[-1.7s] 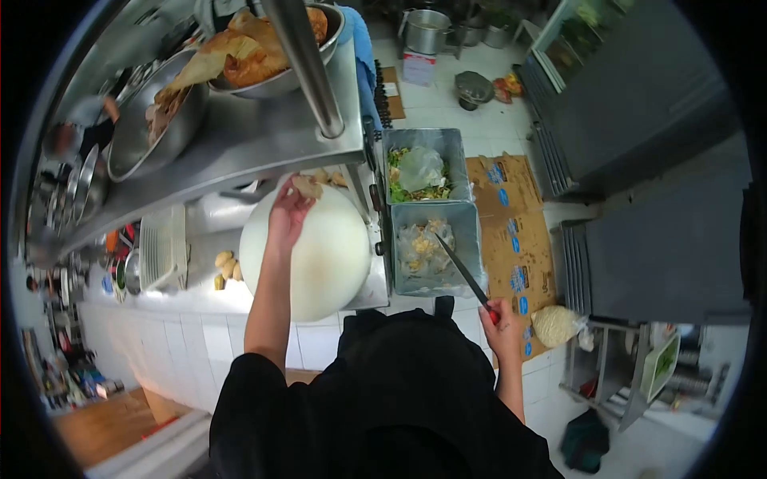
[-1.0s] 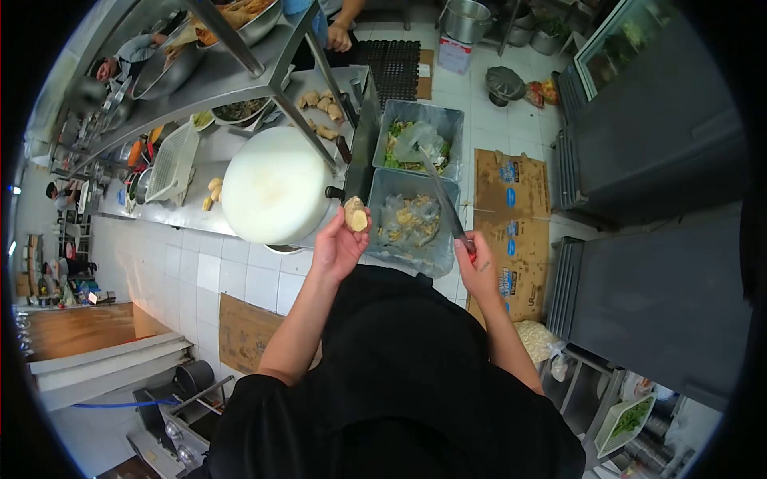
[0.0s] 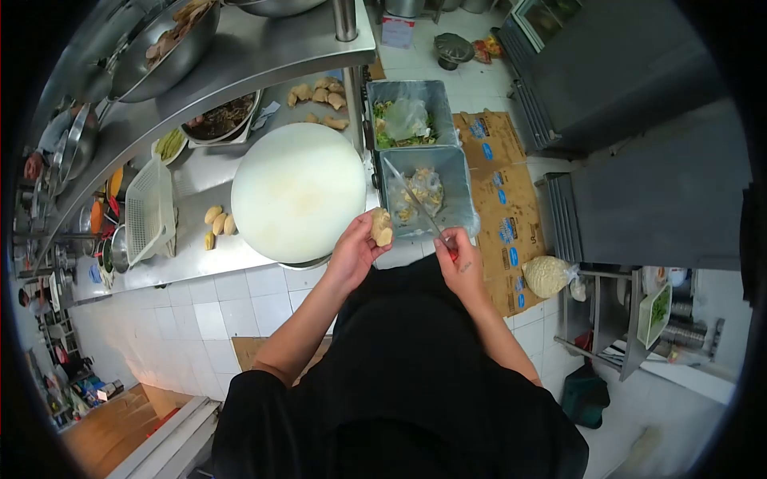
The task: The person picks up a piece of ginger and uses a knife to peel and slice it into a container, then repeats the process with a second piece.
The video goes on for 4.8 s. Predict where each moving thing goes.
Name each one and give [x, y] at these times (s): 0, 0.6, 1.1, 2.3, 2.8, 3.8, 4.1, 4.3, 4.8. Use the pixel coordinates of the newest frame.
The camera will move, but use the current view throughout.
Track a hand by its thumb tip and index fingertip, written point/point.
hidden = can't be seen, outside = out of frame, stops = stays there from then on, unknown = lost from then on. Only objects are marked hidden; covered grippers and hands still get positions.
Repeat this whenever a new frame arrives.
piece of ginger: [381, 226] [396, 220] [440, 194] [428, 208] [435, 218] [441, 227] [436, 217] stops
large knife with red handle: [424, 212] [436, 215] [436, 210] [425, 228] [444, 193] [433, 215] [439, 193] [426, 200] [432, 193]
left hand: [365, 214]/[379, 210] [378, 209]/[394, 210] [430, 200]/[439, 194] [418, 214]/[423, 202] [421, 212]/[429, 204] [424, 217]/[434, 211] [419, 209]/[431, 205] stops
right hand: [437, 240]/[445, 236] [451, 237]/[456, 228] [472, 213]/[473, 196] [466, 224]/[469, 215] [474, 213]/[477, 204] [469, 221]/[474, 213] [469, 210]/[473, 202] [459, 210]/[466, 201] [469, 209]/[475, 201]

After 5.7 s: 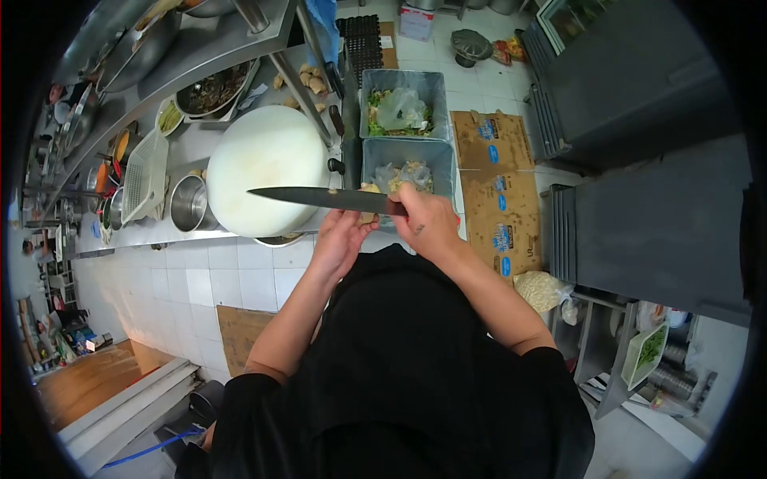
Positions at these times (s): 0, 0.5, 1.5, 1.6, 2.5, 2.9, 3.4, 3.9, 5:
large knife with red handle: [351, 200] [403, 184] [410, 183] [400, 182] [357, 223] [379, 195] [415, 179] [417, 184] [415, 188]
left hand: [353, 203]/[365, 193] [351, 204]/[367, 196] [350, 202]/[371, 202] [354, 201]/[373, 198] [344, 198]/[366, 200] [349, 193]/[369, 190] [350, 193]/[374, 191] [353, 198]/[376, 196] [345, 207]/[372, 207]
right hand: [397, 210]/[400, 198] [432, 208]/[436, 201] [438, 211]/[442, 203] [430, 211]/[435, 202] [406, 223]/[403, 213] [421, 214]/[425, 205] [440, 201]/[441, 194] [438, 208]/[439, 202] [446, 210]/[448, 202]

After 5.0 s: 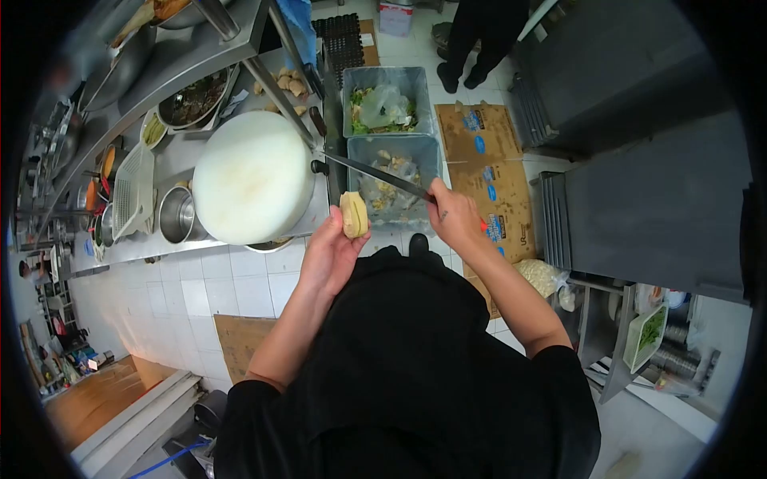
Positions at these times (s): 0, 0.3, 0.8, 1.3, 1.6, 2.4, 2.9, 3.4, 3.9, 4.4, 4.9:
piece of ginger: [354, 214] [352, 206] [355, 188] [348, 195] [351, 195] [359, 207] [360, 208] [356, 200] [359, 211] [355, 201] [353, 208]
large knife with red handle: [399, 183] [385, 181] [350, 212] [353, 218] [360, 210] [370, 200] [389, 187] [351, 221] [349, 214] [347, 230] [362, 201]
left hand: [328, 208]/[356, 206] [332, 200]/[352, 190] [334, 190]/[350, 188] [331, 200]/[346, 196] [340, 201]/[353, 196] [343, 203]/[354, 195] [343, 207]/[355, 197] [342, 211]/[350, 197] [340, 209]/[350, 198] [334, 201]/[354, 196] [329, 203]/[343, 197]
right hand: [431, 204]/[433, 195] [410, 205]/[414, 196] [401, 214]/[402, 205] [404, 208]/[404, 204] [408, 214]/[408, 206] [408, 211]/[409, 202] [419, 207]/[420, 199] [408, 217]/[407, 211] [402, 215]/[402, 207] [400, 225]/[399, 214] [410, 212]/[409, 204]

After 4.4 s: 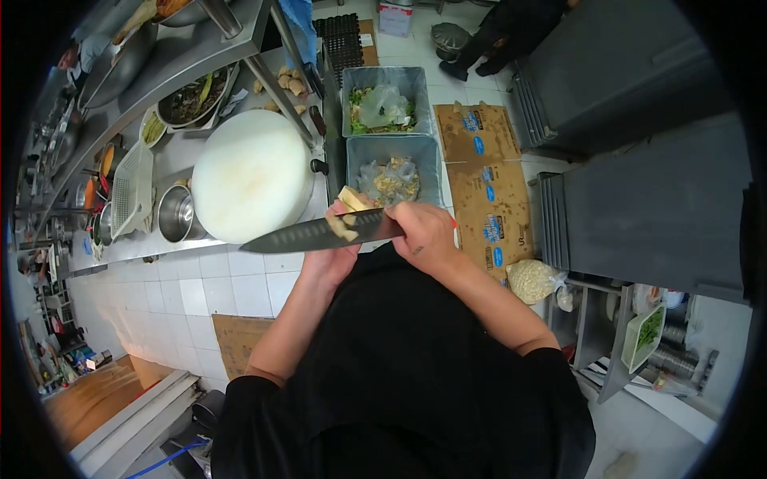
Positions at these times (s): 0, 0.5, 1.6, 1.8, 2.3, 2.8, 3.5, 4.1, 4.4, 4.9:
piece of ginger: [355, 200] [353, 208] [349, 205] [348, 214] [347, 189] [347, 187] [348, 193] [351, 187] [351, 195] [349, 202]
large knife with red handle: [348, 229] [362, 200] [358, 202] [365, 191] [364, 205] [348, 212] [359, 193] [342, 213] [385, 172] [410, 170]
left hand: [334, 200]/[354, 195] [329, 202]/[343, 196] [327, 203]/[337, 190] [326, 206]/[336, 191] [333, 195]/[346, 185] stops
right hand: [399, 224]/[399, 214] [410, 212]/[409, 203] [406, 208]/[408, 202] [414, 204]/[415, 196] [413, 213]/[413, 204] [400, 212]/[394, 197] [407, 202]/[407, 193] [399, 209]/[398, 202] [424, 190]/[427, 184] [435, 203]/[441, 199]

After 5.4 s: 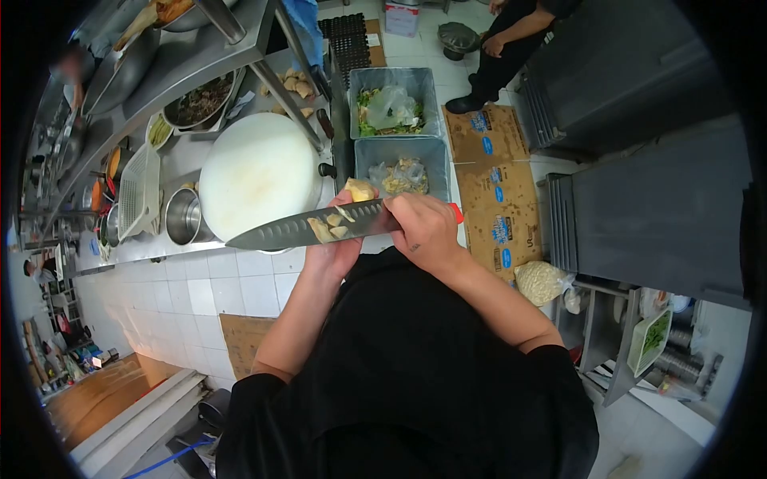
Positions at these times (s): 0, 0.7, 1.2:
large knife with red handle: [348, 222] [364, 196] [382, 183]
left hand: [340, 192]/[357, 184] [333, 201]/[342, 185] [342, 198]/[346, 179]
right hand: [401, 218]/[396, 207] [414, 204]/[410, 191] [417, 201]/[418, 193]

